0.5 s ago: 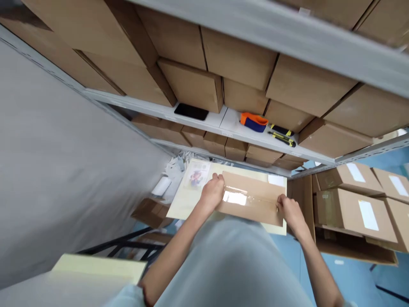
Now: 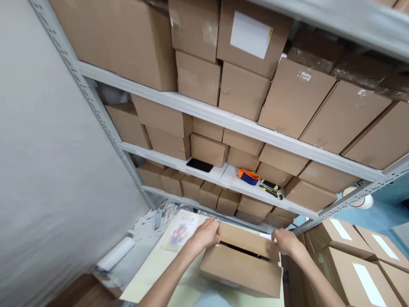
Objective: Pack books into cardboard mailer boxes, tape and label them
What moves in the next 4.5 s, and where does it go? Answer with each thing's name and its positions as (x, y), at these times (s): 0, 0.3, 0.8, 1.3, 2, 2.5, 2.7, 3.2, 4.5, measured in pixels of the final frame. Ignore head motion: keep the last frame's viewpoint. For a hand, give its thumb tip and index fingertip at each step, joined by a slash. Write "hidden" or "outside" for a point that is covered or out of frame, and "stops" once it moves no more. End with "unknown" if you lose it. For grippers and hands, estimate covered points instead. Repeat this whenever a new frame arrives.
orange and blue tape dispenser: (248, 177) (248, 177) (247, 175) (248, 176) (279, 182) (284, 202) (282, 203) (276, 205) (277, 211)
left hand: (216, 238)/(220, 234) (243, 208)/(244, 206) (241, 217)/(241, 214) (241, 218)/(242, 214) (245, 217)/(224, 200) (215, 217)/(211, 215) (208, 214)/(204, 209) (210, 211)/(205, 204) (213, 215)/(209, 211)

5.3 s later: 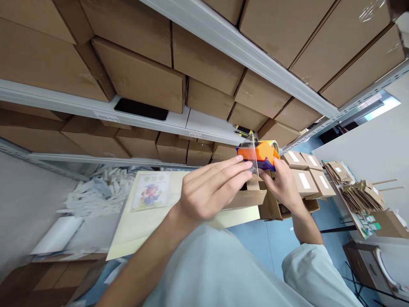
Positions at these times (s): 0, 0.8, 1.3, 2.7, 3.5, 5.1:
brown cardboard mailer box: (242, 196) (242, 196) (242, 196) (242, 196) (221, 195) (231, 190)
orange and blue tape dispenser: (259, 154) (256, 156) (253, 157) (224, 181) (206, 182) hidden
left hand: (244, 179)/(252, 179) (196, 138)/(180, 125) (179, 138)/(188, 141) (173, 193)/(174, 199) (191, 191)/(193, 195) (210, 193)/(209, 186)
right hand: (259, 169)/(264, 170) (256, 169)/(262, 171) (254, 169)/(262, 172) (218, 186)/(238, 179) (200, 184)/(221, 181) unknown

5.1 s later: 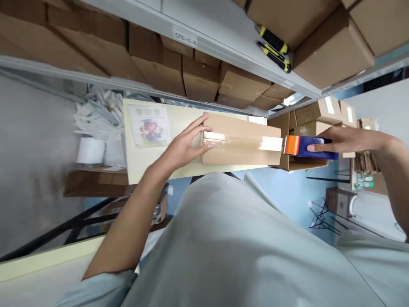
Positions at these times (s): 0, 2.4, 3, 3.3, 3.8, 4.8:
brown cardboard mailer box: (242, 141) (228, 147) (254, 147) (254, 150) (254, 150) (242, 146)
orange and blue tape dispenser: hidden (281, 151) (287, 102) (242, 26) (221, 19) (224, 24)
left hand: (216, 146)/(215, 134) (282, 157)/(277, 138) (304, 138)/(318, 112) (263, 81)/(262, 40) (239, 104)/(228, 74) (231, 135)/(217, 128)

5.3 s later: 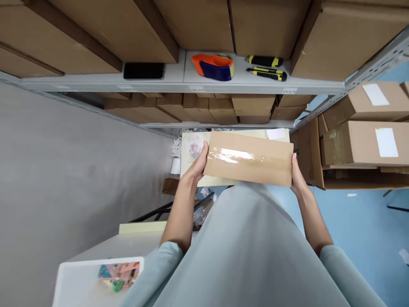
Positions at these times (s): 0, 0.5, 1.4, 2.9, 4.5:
brown cardboard mailer box: (249, 159) (238, 156) (232, 156) (230, 149) (230, 151)
plastic-wrapped illustrated book: (195, 148) (195, 148) (195, 148) (195, 148) (154, 134)
left hand: (206, 140)/(222, 147) (183, 159)/(194, 151) (203, 146)/(208, 151) (183, 153)/(191, 149) (152, 139)/(144, 130)
right hand: (294, 152)/(276, 150) (295, 157)/(279, 148) (258, 150)/(257, 151) (258, 150)/(266, 145) (150, 145)/(155, 143)

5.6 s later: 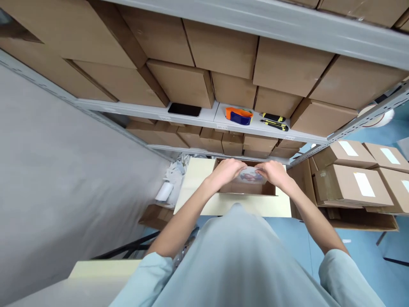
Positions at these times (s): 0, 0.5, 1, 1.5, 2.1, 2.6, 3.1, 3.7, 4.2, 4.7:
plastic-wrapped illustrated book: (250, 176) (244, 184) (245, 181) (248, 170) (248, 170) (248, 170) hidden hidden hidden hidden
left hand: (242, 168)/(242, 169) (239, 178)/(240, 180) (238, 180)/(240, 178) (219, 181)/(215, 173) (236, 188)/(230, 181) (231, 178)/(230, 158) (226, 174)/(227, 174) (225, 175)/(222, 170) (224, 174)/(224, 169) (220, 172)/(223, 169)

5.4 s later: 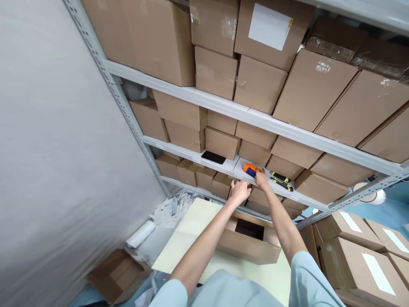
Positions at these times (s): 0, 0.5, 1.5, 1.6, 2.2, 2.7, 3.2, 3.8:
brown cardboard mailer box: (249, 237) (249, 237) (249, 237) (249, 237) (249, 237) (249, 237) (245, 227) (245, 225)
orange and blue tape dispenser: (253, 171) (261, 200) (264, 233) (264, 234) (243, 250) (255, 251) (269, 222) (269, 215)
left hand: (249, 188)/(249, 185) (253, 214)/(252, 211) (248, 222)/(246, 221) (248, 222)/(245, 223) (232, 230)/(229, 233) (215, 218)/(212, 221) (220, 218)/(220, 225) (221, 214)/(221, 219)
right hand: (256, 178)/(256, 172) (257, 212)/(256, 206) (260, 247)/(258, 246) (260, 248)/(258, 246) (238, 260)/(244, 263) (249, 261)/(256, 266) (262, 223)/(272, 226) (263, 216)/(271, 221)

